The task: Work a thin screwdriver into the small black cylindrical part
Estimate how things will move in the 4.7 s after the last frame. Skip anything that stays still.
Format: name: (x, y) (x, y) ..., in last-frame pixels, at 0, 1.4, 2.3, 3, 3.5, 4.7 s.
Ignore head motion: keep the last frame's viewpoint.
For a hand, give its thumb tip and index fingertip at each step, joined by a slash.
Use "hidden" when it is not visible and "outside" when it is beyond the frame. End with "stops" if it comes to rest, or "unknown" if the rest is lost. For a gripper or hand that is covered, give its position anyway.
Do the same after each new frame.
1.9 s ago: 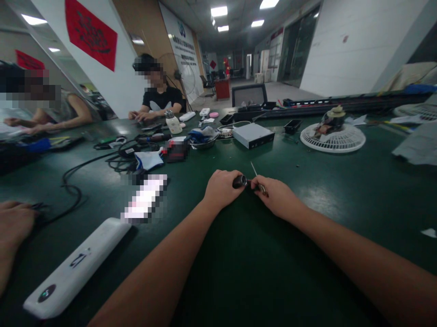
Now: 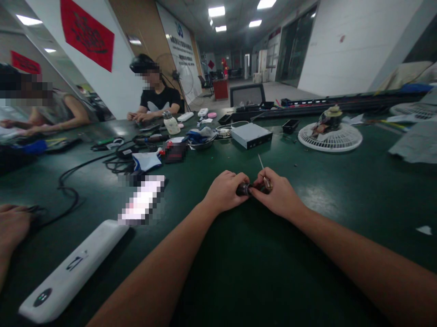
small black cylindrical part: (243, 189) (236, 181) stops
thin screwdriver with amber handle: (264, 175) (262, 183) stops
left hand: (247, 194)/(247, 186) (241, 182)/(235, 177) (243, 182)/(235, 178) (241, 183)/(235, 178) (244, 185)/(237, 180) (240, 184)/(235, 180)
right hand: (252, 190)/(259, 185) (257, 183)/(247, 184) (259, 180)/(252, 184) (255, 183)/(249, 189) (258, 182)/(252, 189) (254, 184)/(248, 187)

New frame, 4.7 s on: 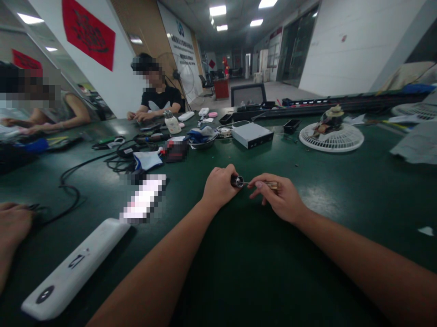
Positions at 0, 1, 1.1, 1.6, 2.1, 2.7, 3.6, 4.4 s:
right hand: (256, 184)/(249, 186) (258, 179)/(253, 187) stops

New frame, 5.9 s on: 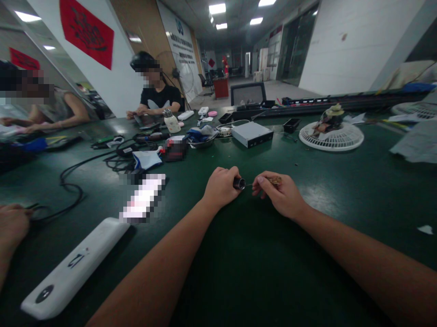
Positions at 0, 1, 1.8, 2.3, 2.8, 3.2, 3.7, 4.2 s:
thin screwdriver with amber handle: (264, 183) (263, 184) (263, 184) (265, 179) (271, 178) (264, 181) (268, 178) (269, 179)
right hand: (257, 179)/(252, 187) (256, 181)/(251, 188) (257, 180)/(252, 188) (261, 171)/(257, 181) (268, 168)/(262, 179) (259, 175)/(254, 183) (265, 170)/(259, 180) (264, 171)/(260, 182)

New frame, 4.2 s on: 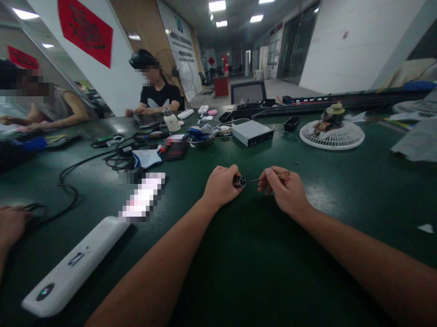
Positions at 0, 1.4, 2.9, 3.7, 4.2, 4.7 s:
right hand: (264, 170)/(260, 181) (260, 174)/(254, 183) (261, 172)/(257, 181) (255, 179)/(250, 186) stops

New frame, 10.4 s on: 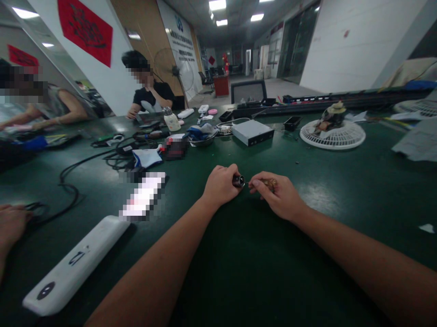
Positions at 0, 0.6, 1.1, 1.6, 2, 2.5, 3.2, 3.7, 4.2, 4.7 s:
small black cylindrical part: (238, 181) (239, 182) (240, 182) (239, 182) (238, 180) (239, 180) (238, 178) (243, 182) (246, 188) (239, 178)
thin screwdriver with amber handle: (262, 183) (262, 183) (264, 182) (264, 180) (263, 180) (263, 183) (263, 177) (268, 168) (268, 170) (267, 175)
left hand: (239, 183)/(237, 180) (239, 184)/(238, 181) (240, 184)/(239, 181) (240, 184)/(239, 180) (237, 182)/(239, 179) (235, 179)/(243, 177) (241, 180)/(240, 177) (248, 187)/(249, 179) (252, 191)/(254, 182) (243, 181)/(243, 175)
right hand: (253, 182)/(249, 187) (256, 180)/(251, 186) (257, 179)/(253, 187) (259, 176)/(254, 184) (258, 177)/(254, 185) (256, 179)/(255, 190) (254, 190)/(253, 187) (255, 185)/(261, 181) (254, 186)/(261, 181) (263, 172)/(254, 171)

